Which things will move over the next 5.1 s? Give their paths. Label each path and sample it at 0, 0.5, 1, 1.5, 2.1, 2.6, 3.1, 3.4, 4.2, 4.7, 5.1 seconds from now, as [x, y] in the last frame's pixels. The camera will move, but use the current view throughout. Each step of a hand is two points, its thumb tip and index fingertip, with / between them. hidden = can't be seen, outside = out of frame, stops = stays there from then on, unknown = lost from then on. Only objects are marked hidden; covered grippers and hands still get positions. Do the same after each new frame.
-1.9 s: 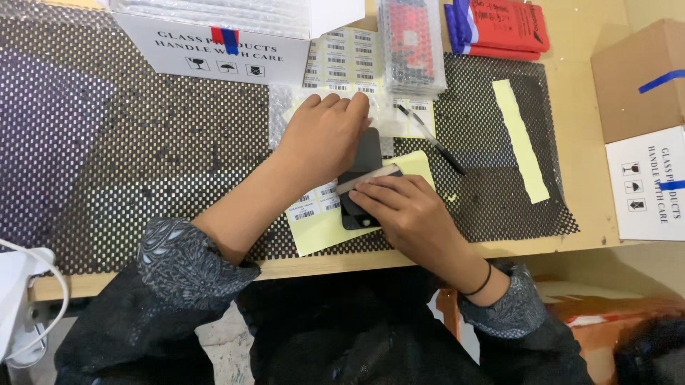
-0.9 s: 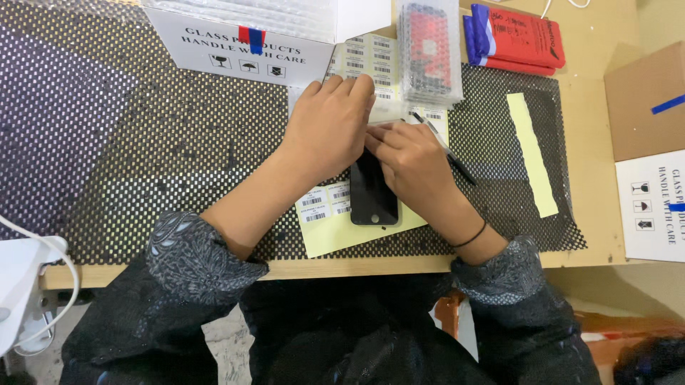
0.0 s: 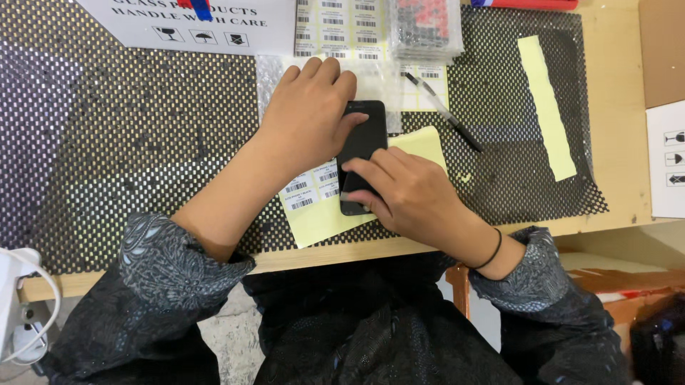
black phone screen with red backing film: [363, 156] [363, 155] [364, 155] [367, 157] [365, 155] [343, 153] [370, 116] [405, 82] [430, 97] [416, 77] [409, 68]
left hand: [361, 114]/[341, 94] [363, 115]/[342, 94] [363, 115]/[343, 95] [360, 102]/[332, 101] [368, 86]/[327, 127] [368, 70]/[351, 110] [343, 36]/[356, 68] [414, 102]/[412, 68] [415, 134]/[415, 111] [398, 120]/[386, 37] [392, 114]/[415, 70]
right hand: [346, 193]/[351, 167] [344, 201]/[344, 179] [346, 203]/[342, 182] [395, 100]/[425, 107] [388, 121]/[398, 139] [450, 139]/[378, 99] [408, 111]/[390, 69] [422, 93]/[413, 72] [444, 83]/[445, 54] [422, 105]/[428, 115] [407, 131]/[412, 143]

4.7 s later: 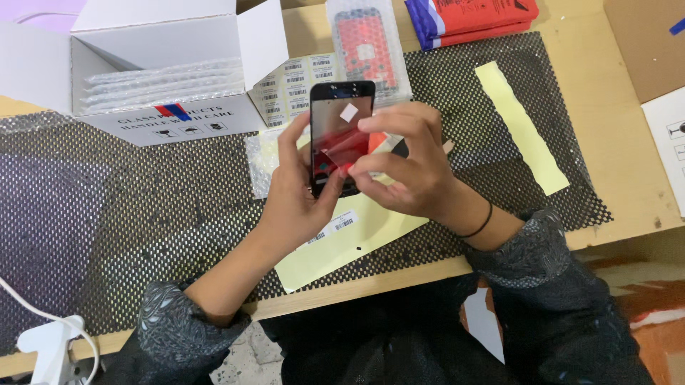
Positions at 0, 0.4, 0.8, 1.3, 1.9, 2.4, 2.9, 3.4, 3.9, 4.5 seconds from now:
black phone screen with red backing film: [341, 139] [334, 134] [278, 104] [284, 111] [290, 113] [303, 117] stops
left hand: [340, 174]/[308, 114] [336, 169]/[340, 134] [299, 132]/[286, 108] [305, 140]/[292, 116] [307, 143]/[299, 119] [312, 151]/[310, 125] [316, 149]/[313, 125] [319, 146]/[315, 125] stops
right hand: [351, 161]/[357, 169] [340, 186]/[348, 194] [346, 207]/[343, 204] [335, 236]/[322, 218] [342, 240]/[332, 227] [339, 243]/[333, 228] [340, 244]/[335, 229] [341, 243]/[341, 224] [334, 239]/[347, 225] [339, 228]/[352, 225]

